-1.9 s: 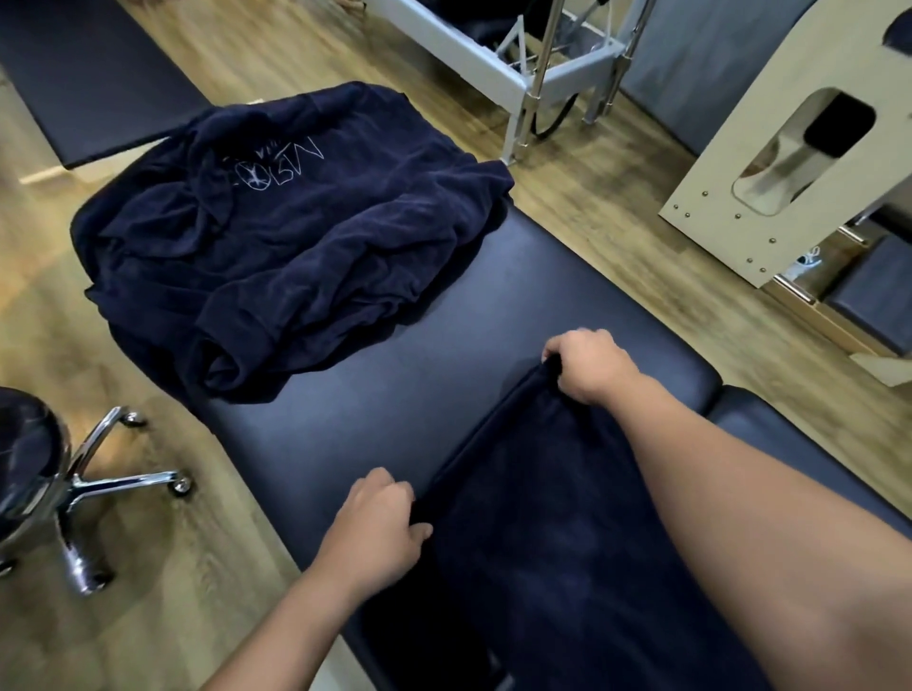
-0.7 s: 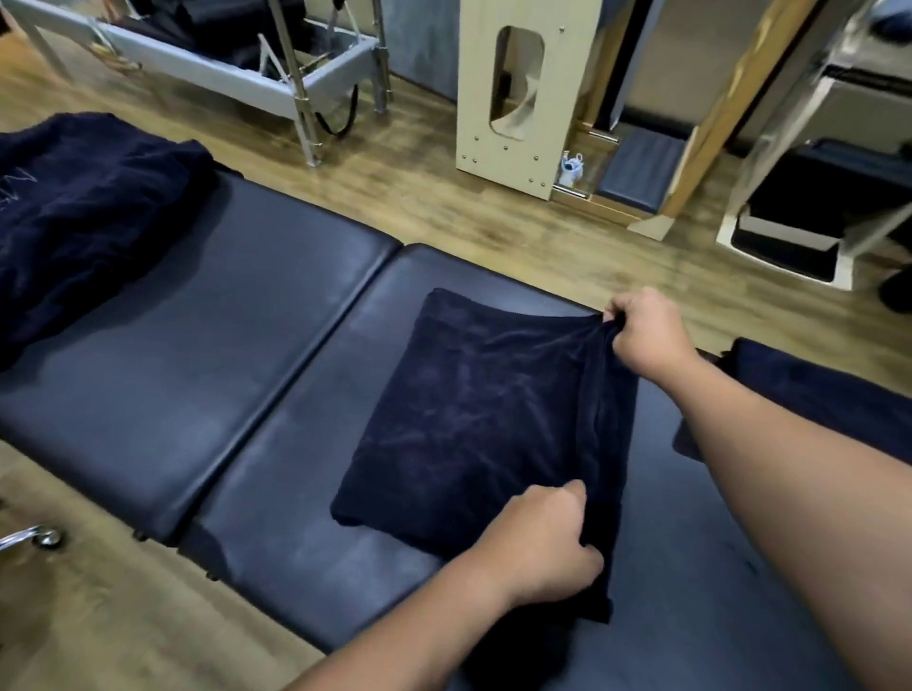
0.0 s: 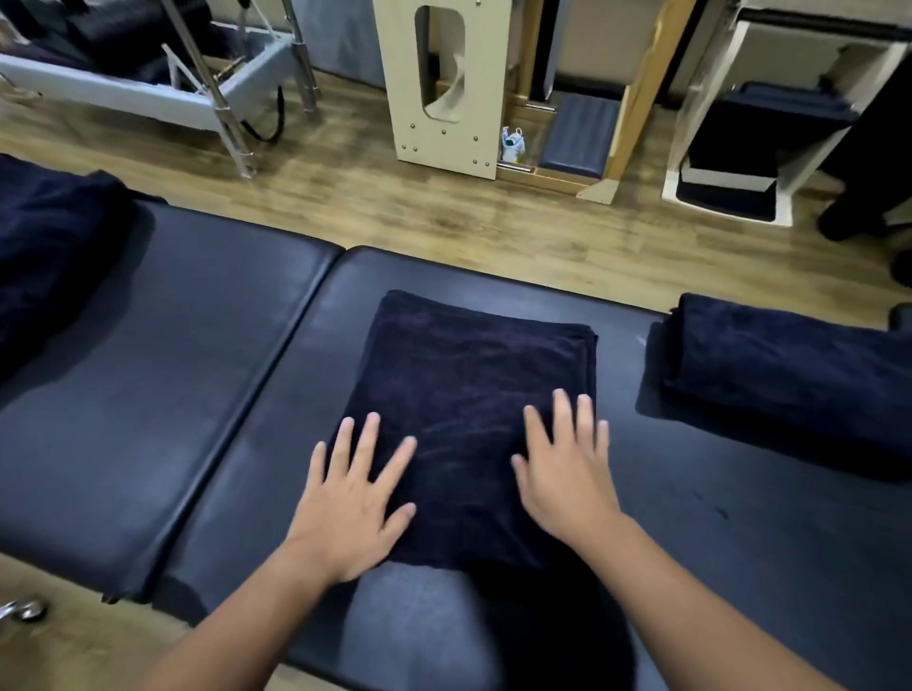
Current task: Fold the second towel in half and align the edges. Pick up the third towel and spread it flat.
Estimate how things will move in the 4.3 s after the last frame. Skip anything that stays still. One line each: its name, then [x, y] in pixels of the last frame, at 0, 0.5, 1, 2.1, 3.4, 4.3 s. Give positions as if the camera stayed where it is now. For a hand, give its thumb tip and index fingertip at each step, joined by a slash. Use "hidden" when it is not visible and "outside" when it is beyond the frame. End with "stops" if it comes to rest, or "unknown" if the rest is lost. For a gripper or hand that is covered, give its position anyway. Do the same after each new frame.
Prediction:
navy plush towel: [467, 427] [467, 427] [467, 427] [445, 448] [459, 374] [723, 484]
left hand: [412, 503]/[402, 444] [451, 390]/[437, 336] [391, 369]/[404, 325] [306, 537]/[327, 527] [393, 364]/[391, 329] [634, 482]/[606, 407]
right hand: [516, 456]/[530, 405] [502, 474]/[511, 424] [482, 380]/[511, 331] [556, 584]/[530, 544] [524, 374]/[554, 353] [704, 508]/[777, 491]

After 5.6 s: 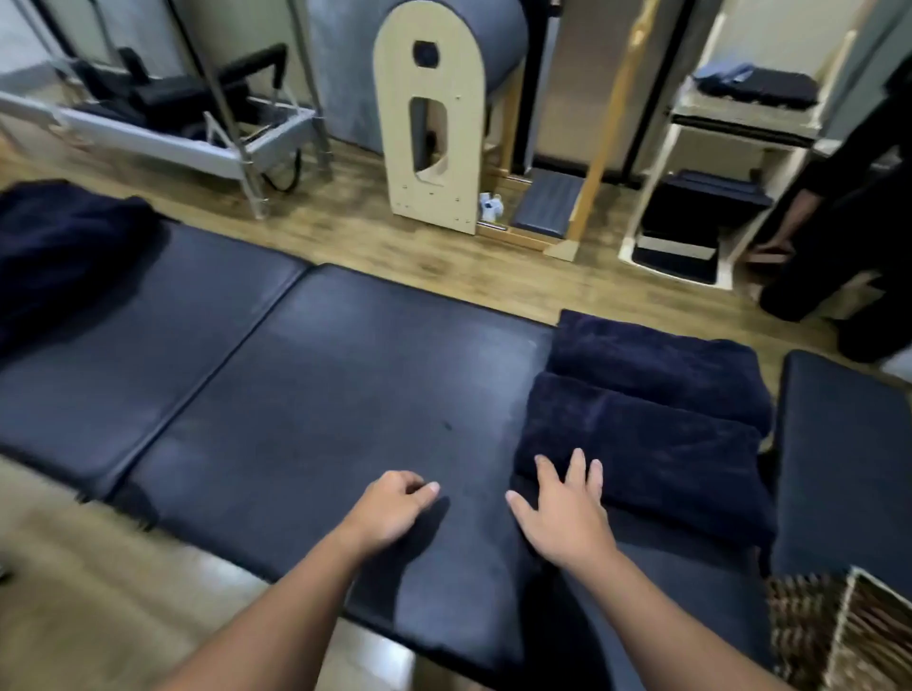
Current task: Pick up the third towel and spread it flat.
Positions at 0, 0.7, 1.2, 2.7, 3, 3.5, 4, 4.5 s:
navy towel with white logo: [64, 249] [64, 249] [64, 249] [64, 249] [36, 296] [34, 293] [31, 281] [55, 284]
left hand: [435, 486]/[425, 512] outside outside outside outside outside [20, 279]/[43, 240] [67, 292]/[78, 286]
right hand: [511, 489]/[543, 457] outside [14, 660]/[65, 650] outside outside [58, 323]/[90, 307] outside/[23, 295] [39, 366]/[47, 362]

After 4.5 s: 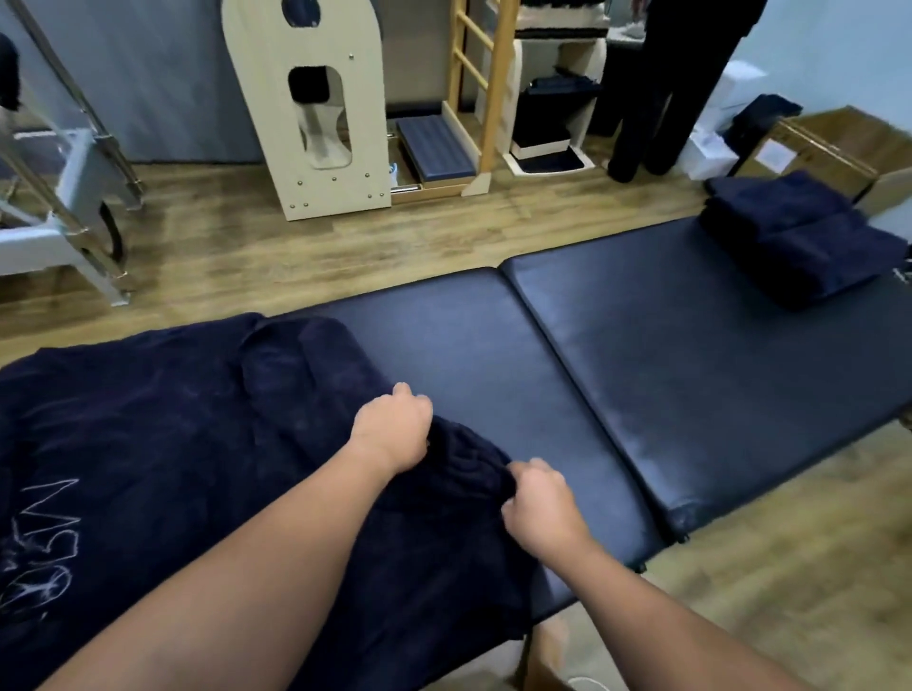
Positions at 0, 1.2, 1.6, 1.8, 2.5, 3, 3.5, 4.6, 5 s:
navy towel with white logo: [242, 477] [554, 389] [573, 397] [569, 391] [653, 355] [640, 367] [668, 348] [578, 380] [550, 403]
left hand: [413, 430]/[409, 418] [624, 284]/[618, 267] [639, 315]/[614, 316] [629, 317]/[622, 284] [724, 246]/[721, 238] [678, 296]/[691, 257] [715, 245]/[718, 222] [597, 456]/[586, 462] [563, 564]/[563, 556]
right hand: [524, 501]/[515, 496] [788, 382]/[789, 380] [751, 388]/[754, 402] [744, 376]/[744, 377] [879, 367]/[883, 352] [811, 370]/[810, 363] [867, 350]/[859, 337] [681, 462]/[678, 447] [661, 503]/[653, 488]

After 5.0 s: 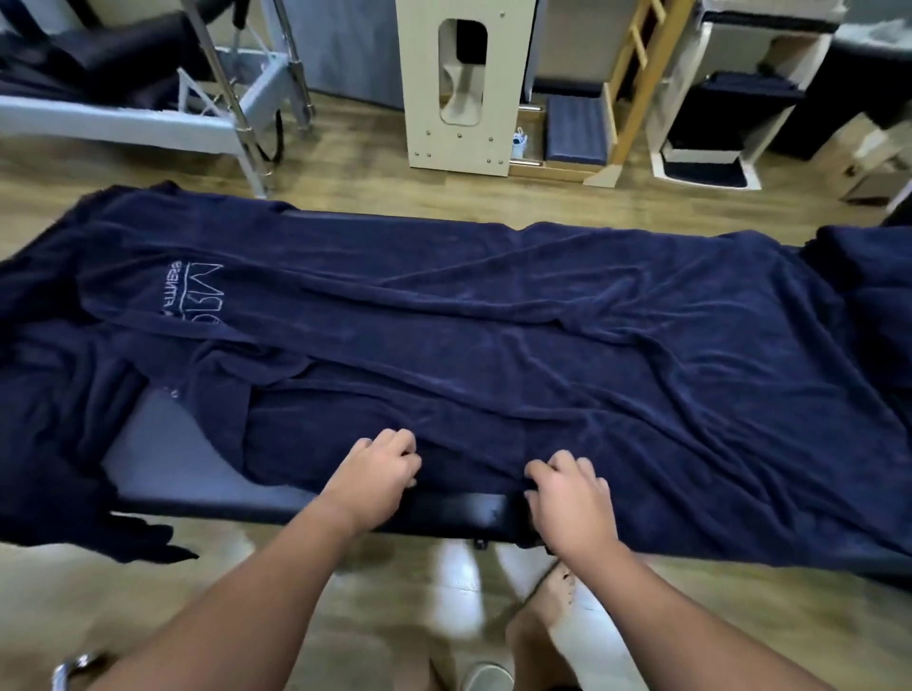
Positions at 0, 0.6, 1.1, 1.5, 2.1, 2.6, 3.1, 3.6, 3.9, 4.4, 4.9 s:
navy towel with white logo: [484, 363] [468, 385] [446, 376] [417, 382] [406, 375] [387, 369] [450, 363] [514, 364] [520, 350] [522, 352] [529, 332]
left hand: [401, 495]/[401, 486] [296, 519]/[262, 524] [339, 363]/[315, 348] [304, 332]/[303, 331] [348, 278]/[322, 268] [293, 253]/[287, 241] [445, 278]/[445, 242] [590, 325]/[613, 259] [588, 325]/[621, 255] stops
right hand: [526, 492]/[529, 476] [430, 488]/[440, 492] [450, 370]/[457, 356] [442, 322]/[443, 318] [418, 272]/[429, 264] [370, 261]/[372, 247] [514, 302]/[535, 282] [627, 291]/[647, 273] [708, 254]/[711, 250] [663, 265]/[672, 274] [763, 238]/[764, 240]

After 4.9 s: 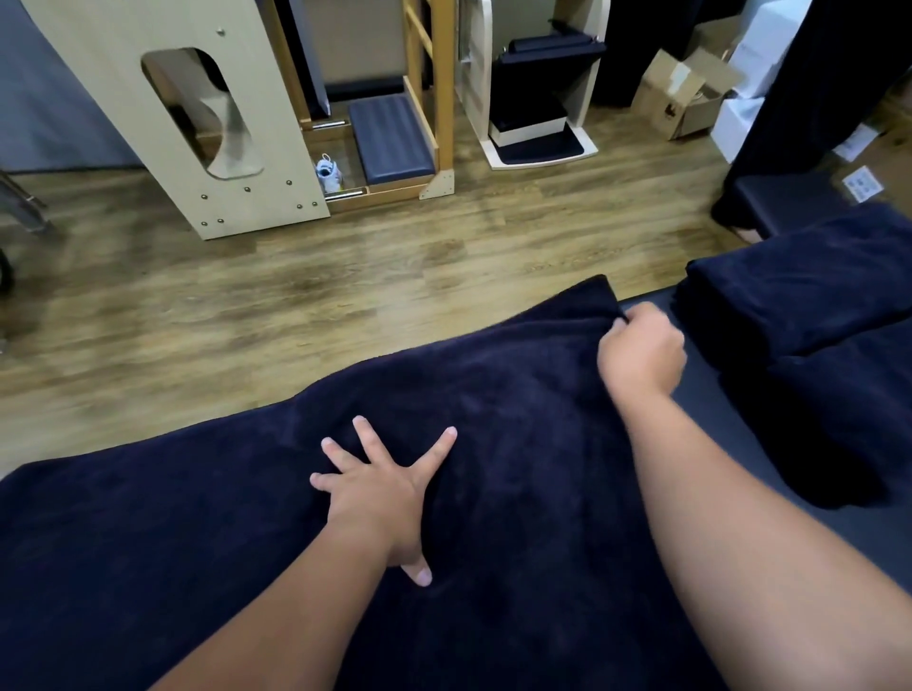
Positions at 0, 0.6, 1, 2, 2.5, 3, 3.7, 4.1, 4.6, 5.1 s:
navy towel with white logo: [370, 534] [419, 564] [419, 564] [419, 564] [272, 673] outside outside outside outside outside
left hand: [434, 573]/[447, 417] [435, 573]/[452, 420] [441, 570]/[479, 459] outside outside outside outside outside outside outside
right hand: [630, 324]/[631, 319] [587, 435]/[610, 398] [682, 648]/[727, 596] outside outside outside outside outside unknown

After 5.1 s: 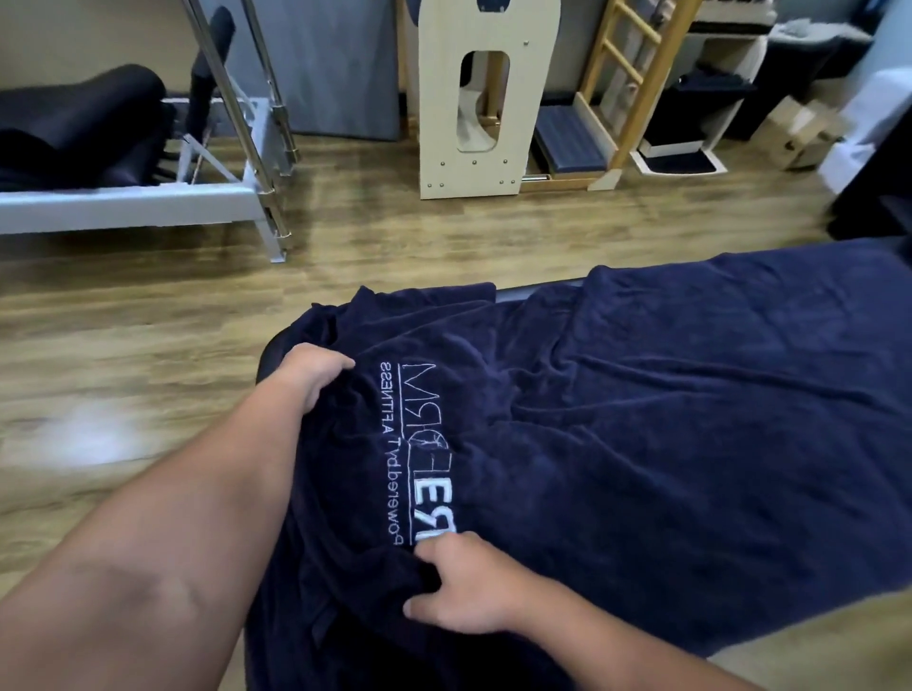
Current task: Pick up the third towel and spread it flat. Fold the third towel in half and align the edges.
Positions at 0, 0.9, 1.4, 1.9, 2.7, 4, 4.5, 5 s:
navy towel with white logo: [598, 442] [647, 452] [746, 431] [853, 441] outside outside [854, 344] [807, 360]
left hand: [358, 363]/[345, 366] [389, 327]/[381, 282] [620, 304]/[590, 234] [789, 307]/[766, 231] outside outside/[896, 305] [889, 354]/[890, 307] [878, 355]/[888, 307]
right hand: [403, 608]/[424, 585] [512, 627]/[452, 588] [846, 593]/[798, 495] outside outside outside outside [893, 244]/[880, 245]

